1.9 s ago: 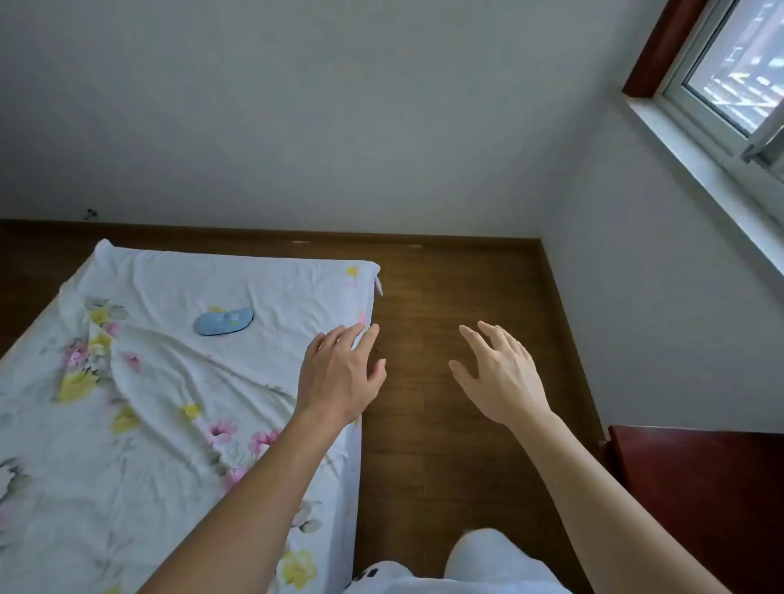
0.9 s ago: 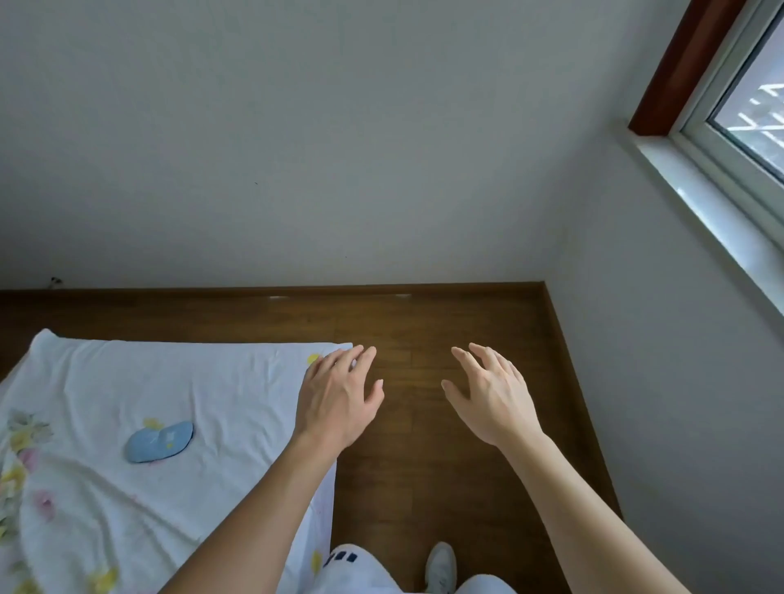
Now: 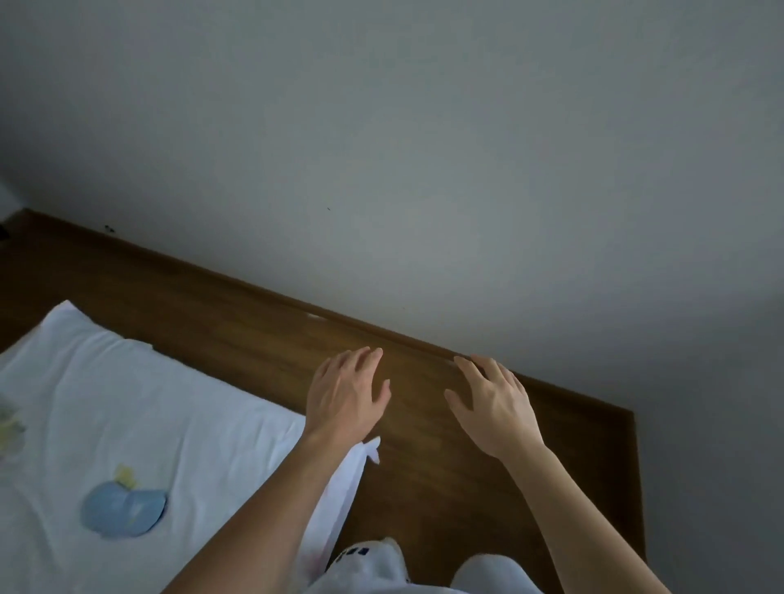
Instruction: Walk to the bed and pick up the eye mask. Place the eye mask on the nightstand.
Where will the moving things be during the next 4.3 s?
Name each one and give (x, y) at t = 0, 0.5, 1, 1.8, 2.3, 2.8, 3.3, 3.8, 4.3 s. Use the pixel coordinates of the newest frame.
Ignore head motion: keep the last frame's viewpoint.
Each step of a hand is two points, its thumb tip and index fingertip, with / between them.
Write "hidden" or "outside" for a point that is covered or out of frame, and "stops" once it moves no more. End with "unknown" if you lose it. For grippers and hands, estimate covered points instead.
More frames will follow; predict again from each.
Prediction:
left hand: (388, 383)/(376, 352) (343, 291)/(328, 275) (311, 217)/(288, 210) (132, 299)/(106, 311) (76, 386)/(53, 414) (99, 429)/(84, 460) (167, 464)/(158, 491) (170, 475)/(165, 505) (149, 488)/(154, 521)
right hand: (448, 390)/(460, 357) (387, 281)/(389, 262) (343, 210)/(334, 197) (145, 267)/(124, 265) (54, 351)/(17, 370) (48, 430)/(24, 461) (137, 484)/(120, 521) (124, 515)/(126, 533) (116, 517)/(118, 528)

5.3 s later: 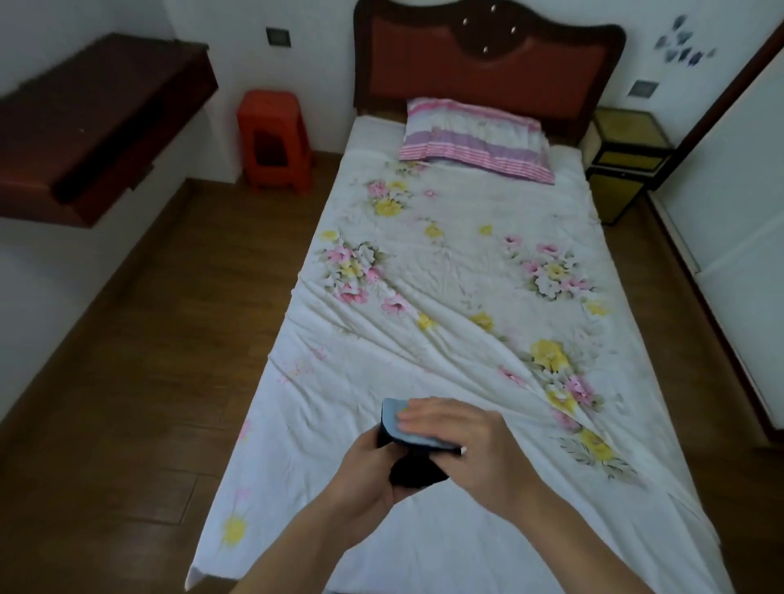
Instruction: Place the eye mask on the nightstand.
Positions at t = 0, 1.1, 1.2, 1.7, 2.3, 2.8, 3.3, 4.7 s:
light blue eye mask: (414, 441) (430, 440) (444, 444) (490, 459) outside outside outside outside
left hand: (419, 444)/(432, 430) (448, 460)/(437, 435) (465, 464)/(451, 435) (517, 485)/(500, 459) outside outside unknown
right hand: (435, 448)/(401, 422) (490, 439)/(495, 415) (509, 448)/(502, 428) (559, 486)/(548, 465) outside outside unknown

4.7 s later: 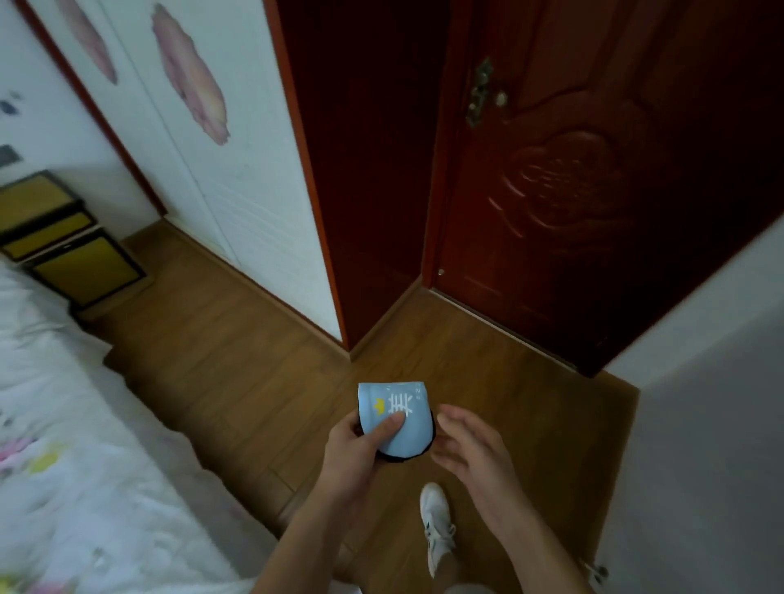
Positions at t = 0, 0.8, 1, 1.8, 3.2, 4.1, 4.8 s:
light blue eye mask: (396, 419) (265, 312) (200, 303) (24, 219) outside outside outside
left hand: (404, 422)/(398, 414) (271, 303)/(268, 312) (202, 293)/(203, 306) (23, 211)/(31, 222) outside outside outside
right hand: (438, 423)/(436, 410) (289, 293)/(288, 299) (228, 280)/(228, 287) (58, 201)/(63, 204) outside outside (2, 178)/(4, 176)

